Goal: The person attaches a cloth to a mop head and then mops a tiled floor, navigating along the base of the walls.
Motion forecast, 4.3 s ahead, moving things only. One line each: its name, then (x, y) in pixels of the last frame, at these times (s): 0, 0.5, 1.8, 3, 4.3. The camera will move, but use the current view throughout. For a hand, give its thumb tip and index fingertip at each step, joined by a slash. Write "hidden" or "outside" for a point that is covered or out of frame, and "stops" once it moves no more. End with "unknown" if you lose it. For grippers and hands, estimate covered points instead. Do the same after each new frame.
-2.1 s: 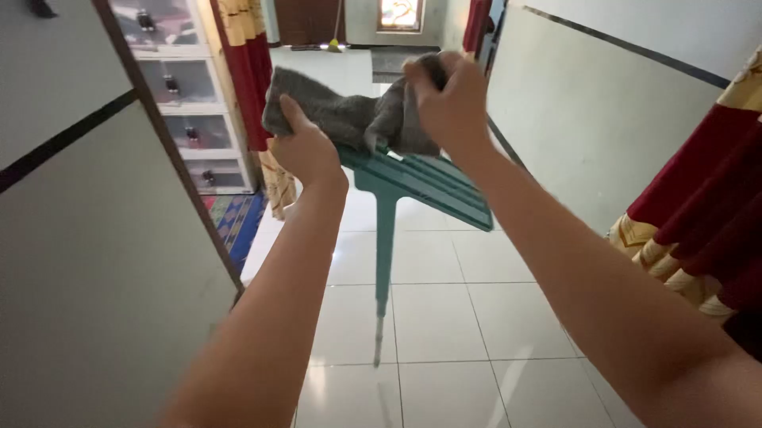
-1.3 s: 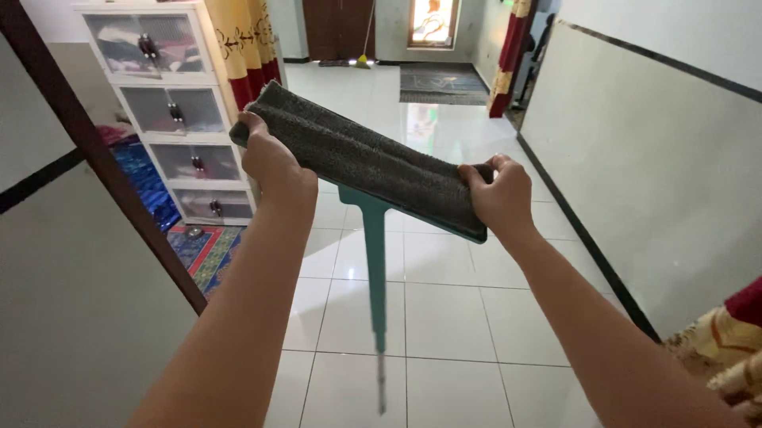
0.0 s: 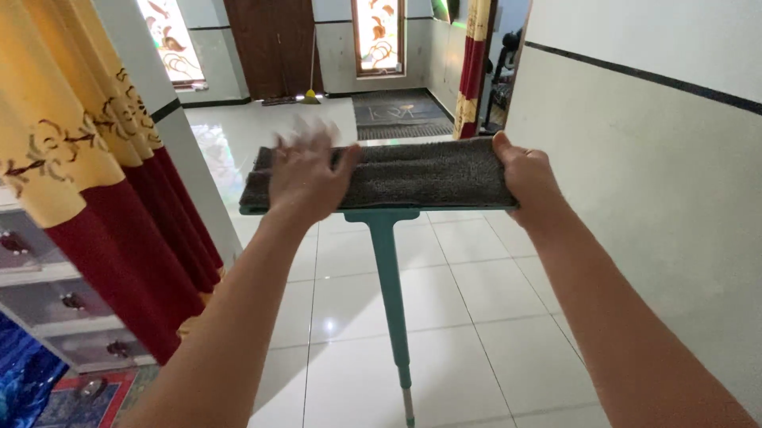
teal flat mop: (383, 240) (414, 180) (457, 89) (426, 61) (396, 38)
grey mop cloth: (387, 175) (420, 136) (454, 64) (422, 42) hidden
left hand: (357, 150)/(327, 130) (393, 121)/(382, 129) (452, 68)/(475, 47) (427, 45)/(441, 34) (387, 25)/(383, 20)
right hand: (503, 133)/(486, 155) (494, 89)/(481, 105) (485, 47)/(489, 57) (446, 34)/(450, 38) (408, 49)/(410, 49)

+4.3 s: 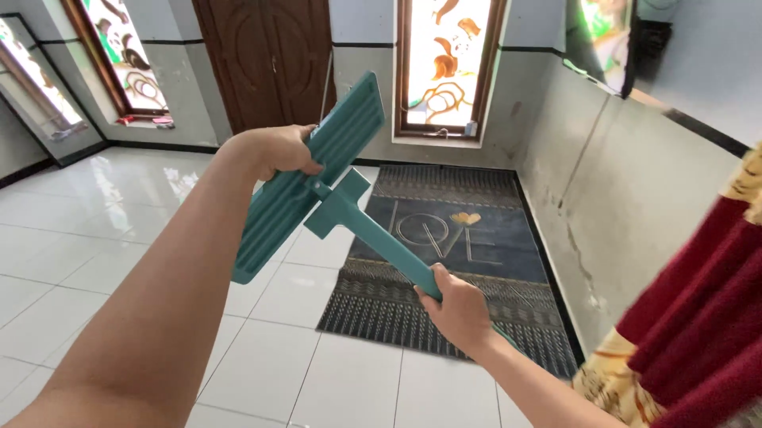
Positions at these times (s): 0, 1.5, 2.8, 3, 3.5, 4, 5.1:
teal flat mop: (363, 226) (322, 67) (309, 125) (332, 140) (348, 130) (349, 131) (315, 127)
left hand: (322, 167)/(321, 128) (352, 98)/(358, 112) (351, 108)/(361, 123) (361, 121)/(371, 131) (371, 120)/(378, 125) (384, 120)/(375, 133) (349, 120)/(328, 123)
right hand: (419, 286)/(432, 277) (333, 78)/(334, 89) (328, 137)/(330, 139) (340, 160)/(342, 163) (355, 124)/(359, 136) (371, 134)/(373, 135) (344, 124)/(340, 129)

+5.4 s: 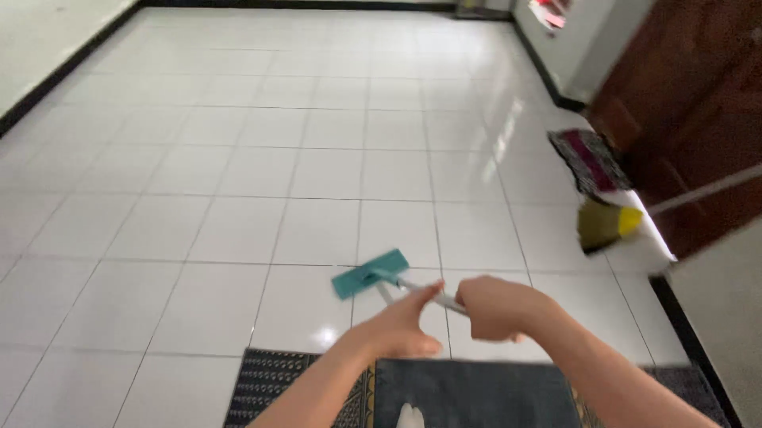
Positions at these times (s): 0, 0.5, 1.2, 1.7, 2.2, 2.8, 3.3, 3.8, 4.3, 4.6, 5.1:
teal flat mop: (385, 276) (322, 267) (325, 244) (311, 171) (318, 164) (252, 108) (253, 91) (216, 66) (219, 38) (231, 30) (184, 24)
left hand: (434, 345)/(435, 278) (386, 401)/(359, 324) (408, 283)/(372, 226) (381, 198)/(345, 182) (391, 165)/(359, 149) (304, 114)/(282, 102) (315, 94)/(296, 88) (269, 62)/(245, 56) (272, 33)/(246, 28) (283, 20)/(261, 15) (238, 13)/(214, 5)
right hand: (493, 322)/(479, 323) (406, 298)/(400, 297) (371, 247)/(379, 244) (376, 188)/(370, 179) (381, 160)/(368, 167) (296, 118)/(296, 120) (314, 87)/(309, 88) (251, 76)/(253, 75) (272, 32)/(266, 40) (281, 16)/(273, 19) (225, 19)/(225, 24)

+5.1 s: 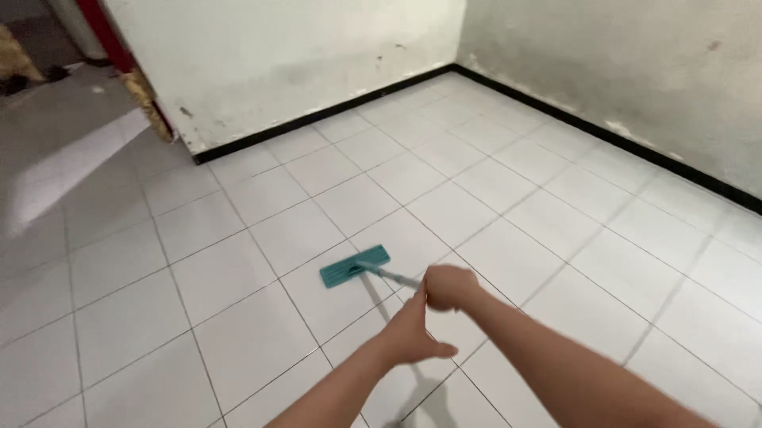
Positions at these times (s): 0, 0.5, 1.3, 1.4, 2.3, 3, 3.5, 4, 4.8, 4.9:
teal flat mop: (370, 269) (405, 236) (392, 201) (394, 195) (392, 164) (357, 132) (328, 109) (312, 81) (278, 70) (267, 67)
left hand: (457, 352)/(435, 276) (479, 273)/(442, 223) (481, 243)/(435, 222) (482, 236)/(435, 215) (472, 174)/(417, 154) (417, 140)/(383, 125) (380, 112)/(345, 103) (359, 73)/(335, 70) (323, 66)/(297, 57) (305, 61)/(283, 52)
right hand: (440, 298)/(437, 297) (489, 239)/(475, 247) (439, 209)/(435, 207) (437, 202)/(432, 201) (432, 180)/(431, 180) (415, 132)/(408, 136) (357, 125)/(357, 124) (339, 84)/(338, 90) (308, 87)/(308, 87) (293, 82)/(292, 82)

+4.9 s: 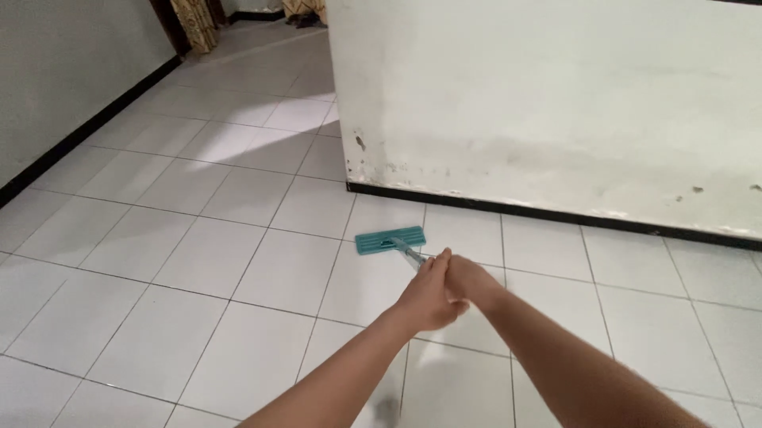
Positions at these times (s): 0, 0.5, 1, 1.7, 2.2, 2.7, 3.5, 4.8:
teal flat mop: (402, 246) (402, 221) (411, 183) (427, 150) (468, 169) (445, 144) (548, 108) (425, 102)
left hand: (466, 311)/(443, 250) (485, 287)/(473, 232) (499, 222)/(486, 184) (516, 159)/(471, 139) (559, 169)/(509, 152) (534, 118)/(495, 105) (618, 103)/(575, 103) (483, 90)/(443, 87)
right hand: (439, 284)/(442, 277) (492, 276)/(467, 251) (509, 193)/(487, 197) (495, 140)/(490, 146) (543, 147)/(525, 154) (475, 134)/(469, 137) (607, 96)/(595, 103) (486, 87)/(466, 94)

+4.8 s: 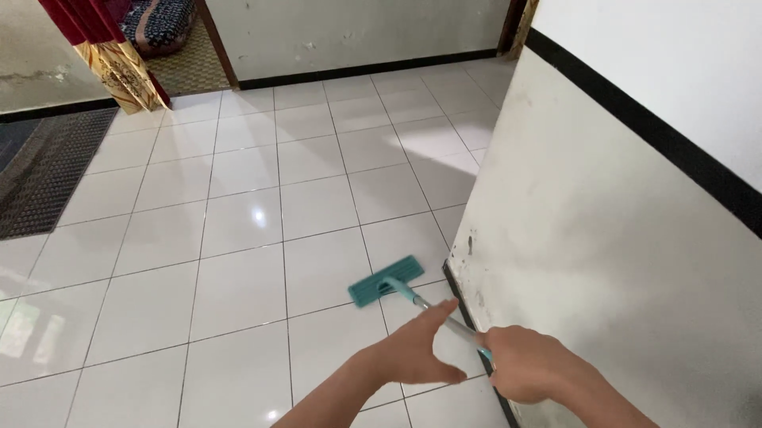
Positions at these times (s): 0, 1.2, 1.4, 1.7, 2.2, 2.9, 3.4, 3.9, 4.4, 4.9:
teal flat mop: (400, 287) (357, 206) (341, 248) (310, 293) (282, 245) (248, 346) (232, 274) (218, 202) (221, 204) (210, 184)
left hand: (462, 376)/(451, 298) (401, 268)/(370, 236) (405, 311)/(374, 262) (412, 375)/(387, 302) (362, 343)/(319, 291) (339, 389)/(307, 316) (297, 282)/(298, 257) (278, 250)/(264, 220) (312, 240)/(298, 209) (285, 218)/(256, 190)
right hand: (506, 378)/(490, 345) (411, 258)/(406, 251) (428, 300)/(418, 289) (422, 343)/(406, 332) (362, 261)/(349, 259) (345, 346)/(331, 341) (305, 272)/(305, 274) (278, 212)/(283, 214) (292, 208)/(291, 213) (271, 196)/(269, 200)

